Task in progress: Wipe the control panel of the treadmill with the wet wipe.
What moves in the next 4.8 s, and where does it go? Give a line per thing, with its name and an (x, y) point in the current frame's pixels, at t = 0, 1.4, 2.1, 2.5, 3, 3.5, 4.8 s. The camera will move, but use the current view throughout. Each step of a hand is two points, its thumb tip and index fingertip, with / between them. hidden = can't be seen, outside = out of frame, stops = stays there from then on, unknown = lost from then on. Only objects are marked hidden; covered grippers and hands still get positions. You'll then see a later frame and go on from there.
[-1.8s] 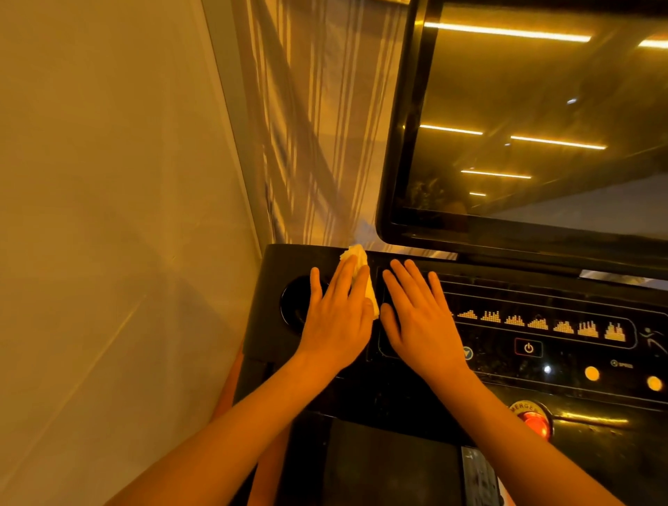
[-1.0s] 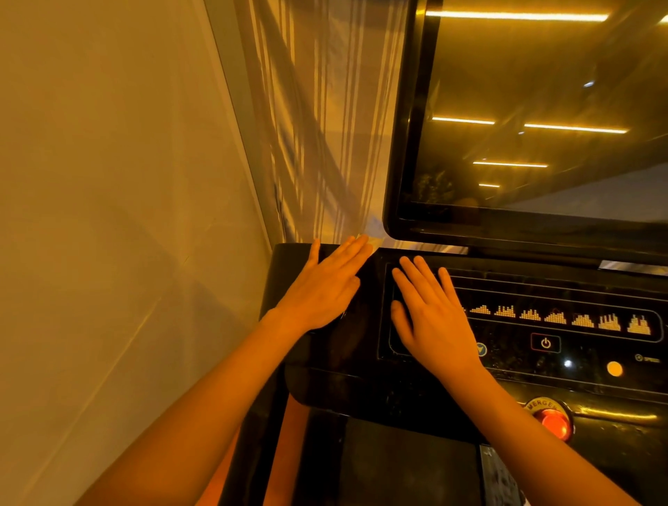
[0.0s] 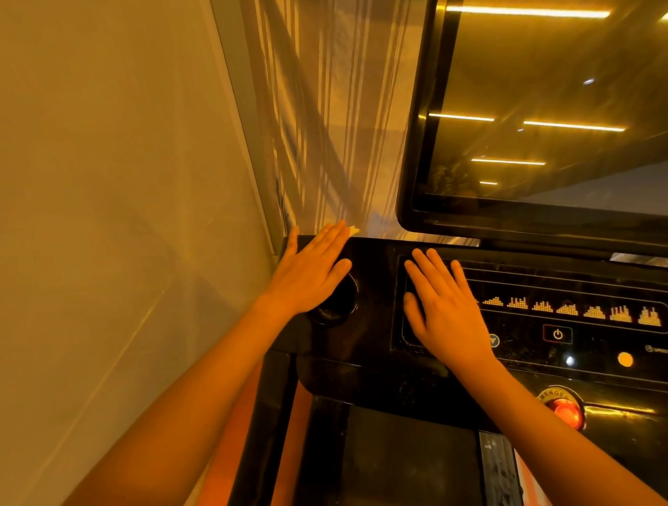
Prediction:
white wet wipe: (352, 232) (315, 229) (301, 241) (305, 235) (287, 239) (287, 263) (295, 291)
left hand: (350, 259)/(346, 224) (318, 248)/(309, 218) (299, 259)/(301, 233) (299, 258)/(303, 230) (292, 261)/(285, 238) (293, 287)/(285, 260) (297, 319)/(290, 287)

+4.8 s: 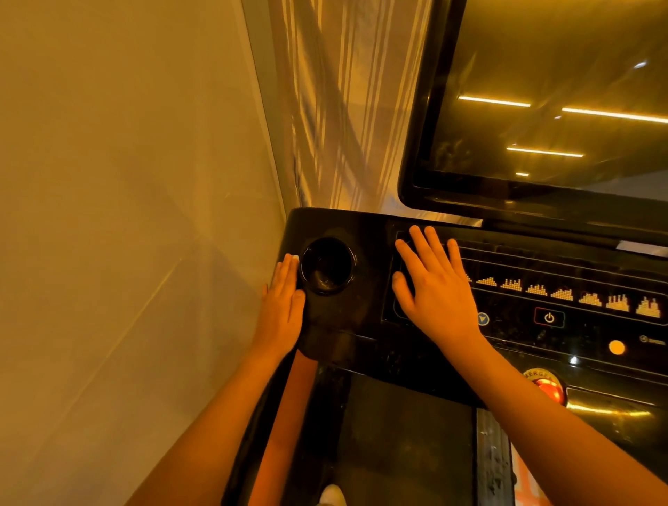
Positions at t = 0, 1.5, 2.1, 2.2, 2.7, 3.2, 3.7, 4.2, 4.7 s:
white wet wipe: (295, 260) (336, 302) (351, 301) (358, 302) (364, 287) (373, 264) (374, 272) (374, 275) (374, 278)
left hand: (296, 287)/(292, 256) (360, 337)/(332, 304) (371, 338)/(347, 303) (373, 339)/(352, 302) (372, 329)/(359, 289) (380, 302)/(369, 264) (379, 310)/(368, 272) (380, 315)/(369, 276) (379, 316)/(368, 277)
right hand: (399, 269)/(404, 238) (400, 269)/(405, 237) (400, 269)/(404, 237) (400, 269)/(403, 238) (400, 271)/(403, 239) (400, 271)/(404, 238) (399, 271)/(404, 238) (400, 272)/(404, 239) (429, 291)/(422, 254)

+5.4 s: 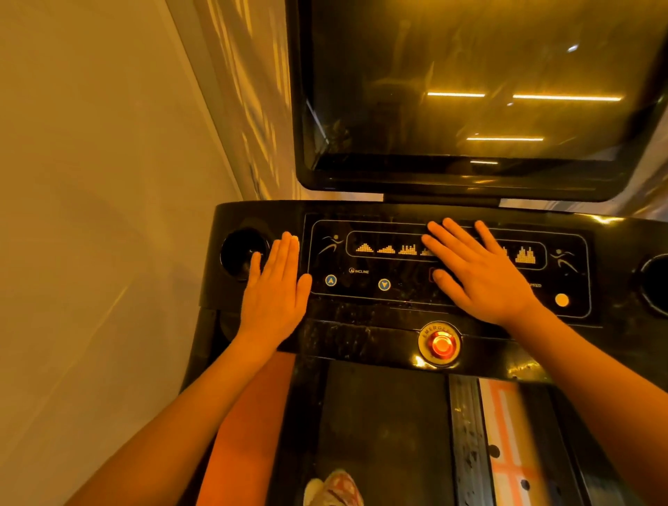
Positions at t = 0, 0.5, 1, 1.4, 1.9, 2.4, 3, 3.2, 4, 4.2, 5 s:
white wet wipe: (294, 239) (289, 196) (295, 202) (298, 204) (307, 213) (302, 225) (304, 209) (306, 213) (300, 241) (296, 267) (288, 289)
left hand: (303, 274)/(289, 240) (301, 222)/(288, 194) (310, 234)/(293, 200) (307, 235)/(294, 202) (318, 247)/(303, 213) (312, 254)/(297, 221) (312, 240)/(298, 208) (313, 242)/(299, 209) (308, 274)/(293, 239) (307, 301)/(291, 265) (306, 323)/(284, 287)

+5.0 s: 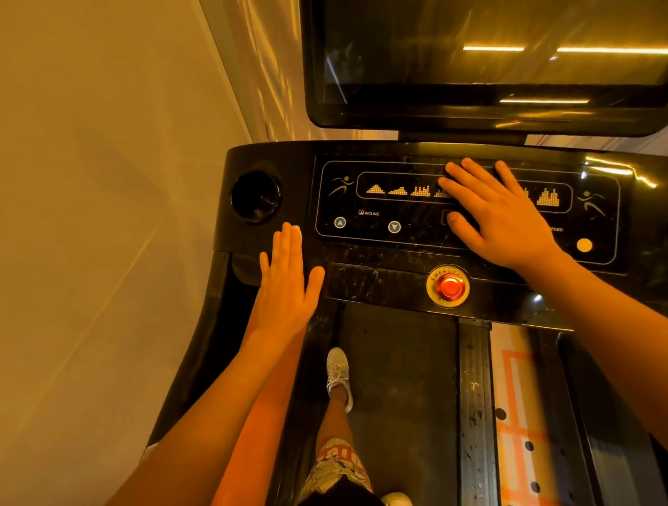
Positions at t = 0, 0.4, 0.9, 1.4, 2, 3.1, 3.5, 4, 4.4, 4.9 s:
white wet wipe: (297, 231) (263, 236) (275, 245) (274, 241) (320, 150) (321, 159) (323, 158) (319, 200) (320, 218) (313, 255)
left hand: (314, 264)/(293, 229) (278, 267)/(258, 235) (284, 274)/(267, 243) (283, 273)/(269, 240) (330, 181)/(316, 149) (328, 191)/(315, 157) (329, 193)/(317, 158) (325, 230)/(313, 195) (326, 250)/(315, 215) (321, 286)/(307, 253)

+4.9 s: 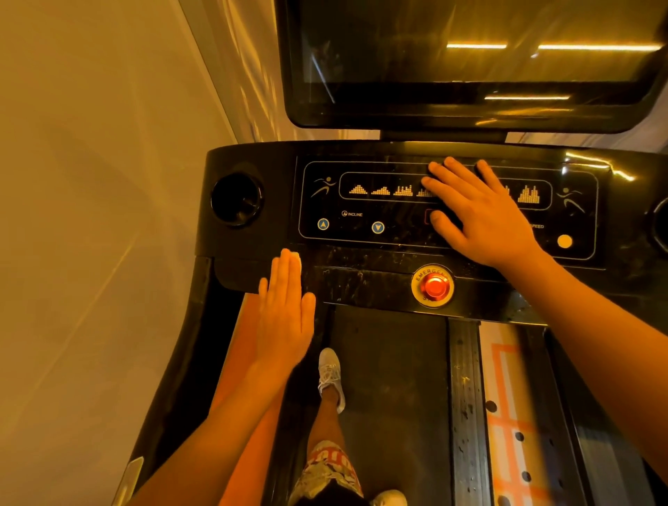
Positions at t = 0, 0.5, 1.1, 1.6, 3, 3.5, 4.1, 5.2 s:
white wet wipe: (296, 258) (307, 176) (311, 160) (312, 178) (300, 249) (318, 149) (319, 144) (313, 208)
left hand: (305, 289)/(290, 256) (315, 207)/(301, 176) (316, 191)/(305, 157) (316, 210)/(305, 175) (309, 284)/(295, 248) (325, 180)/(311, 148) (325, 174)/(313, 142) (318, 242)/(308, 207)

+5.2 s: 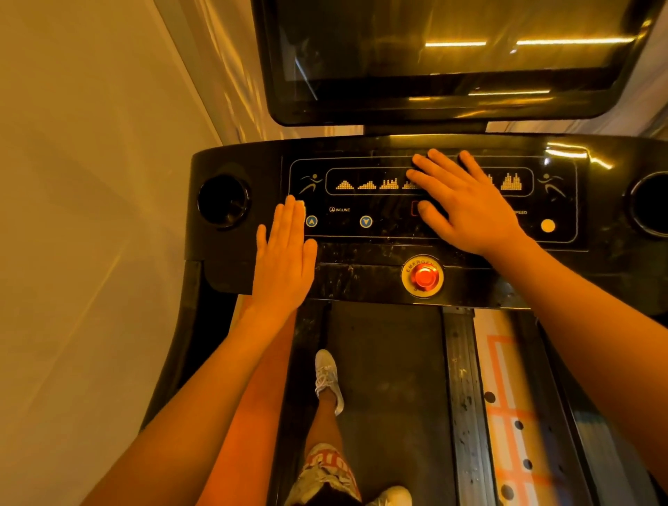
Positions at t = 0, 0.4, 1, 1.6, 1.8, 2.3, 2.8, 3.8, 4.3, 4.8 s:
white wet wipe: (301, 206) (301, 216) (305, 228) (313, 160) (315, 173) (318, 163) (320, 147) (312, 212) (315, 211) (320, 211)
left hand: (307, 239)/(295, 205) (308, 250)/(294, 217) (315, 260)/(300, 227) (321, 190)/(307, 158) (322, 204)/(309, 170) (326, 195)/(312, 162) (328, 179)/(315, 146) (321, 243)/(306, 211) (325, 243)/(309, 211) (330, 242)/(315, 209)

